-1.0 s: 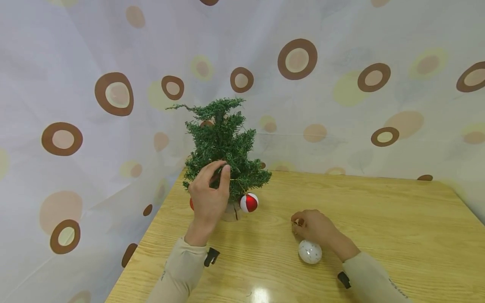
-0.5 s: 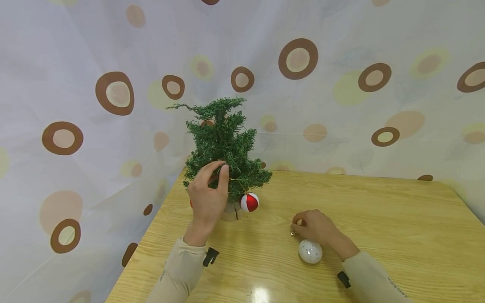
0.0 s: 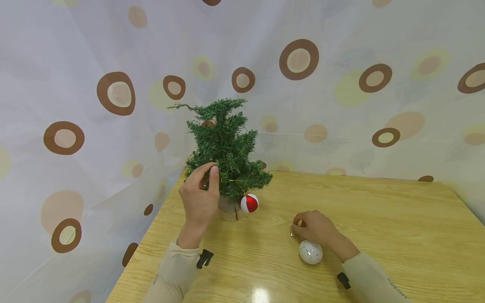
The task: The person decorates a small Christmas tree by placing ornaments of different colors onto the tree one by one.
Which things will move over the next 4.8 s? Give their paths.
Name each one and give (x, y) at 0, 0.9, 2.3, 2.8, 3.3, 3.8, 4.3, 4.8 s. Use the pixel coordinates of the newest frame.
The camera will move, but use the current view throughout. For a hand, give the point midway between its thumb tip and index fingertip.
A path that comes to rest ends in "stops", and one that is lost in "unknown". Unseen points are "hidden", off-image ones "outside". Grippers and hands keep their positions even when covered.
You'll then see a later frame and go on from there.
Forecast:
small green Christmas tree: (225, 157) (222, 162) (218, 165) stops
small gold bell ornament: (296, 229) (293, 222) (286, 202) (285, 198) (283, 192) stops
left hand: (224, 166) (200, 161) (189, 158) (204, 165) (258, 185) (278, 196) (281, 198) (285, 197)
right hand: (295, 225) (295, 216) (290, 198) (290, 194) (288, 189) stops

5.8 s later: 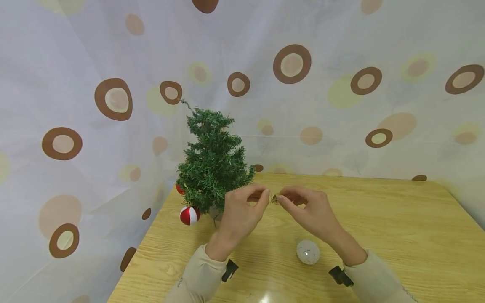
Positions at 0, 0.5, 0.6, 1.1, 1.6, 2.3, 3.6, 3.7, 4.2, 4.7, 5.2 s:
small gold bell ornament: (274, 199) (276, 208) (272, 209) (264, 214) (257, 211) (249, 208) stops
left hand: (275, 190) (277, 194) (277, 194) (272, 197) (257, 199) (245, 193) (245, 202) (246, 203) (246, 187) (224, 175) (220, 175)
right hand: (282, 196) (277, 196) (276, 197) (272, 200) (263, 197) (254, 194) (254, 200) (253, 200) (252, 201) (253, 200) (262, 200)

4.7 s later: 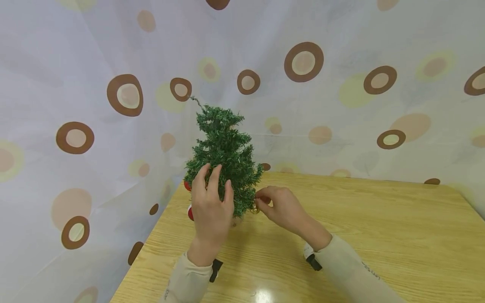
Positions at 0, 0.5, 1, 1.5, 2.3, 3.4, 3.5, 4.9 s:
small green Christmas tree: (224, 163) (224, 163) (224, 163) (224, 163) (224, 163) (224, 163) (224, 162) (212, 166)
left hand: (232, 173) (229, 173) (230, 173) (230, 175) (230, 177) (229, 177) (228, 178) (186, 170)
right hand: (261, 199) (270, 199) (292, 206) (305, 227) (312, 243) stops

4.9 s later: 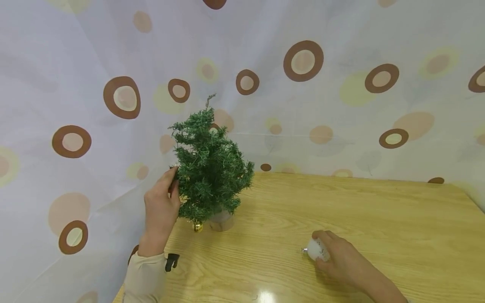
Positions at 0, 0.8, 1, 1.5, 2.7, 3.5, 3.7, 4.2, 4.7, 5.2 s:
white speckled ball ornament: (318, 249) (307, 232) (306, 223) (299, 213) (288, 209) (280, 219) (277, 220) (274, 224) (267, 218) (251, 200)
left hand: (185, 172) (186, 176) (185, 178) (214, 186) (279, 205) (277, 203) (278, 204) (278, 205) (263, 202) (250, 187)
right hand: (315, 247) (309, 229) (308, 220) (303, 211) (293, 208) (283, 218) (283, 217) (278, 211) (272, 202) (255, 186)

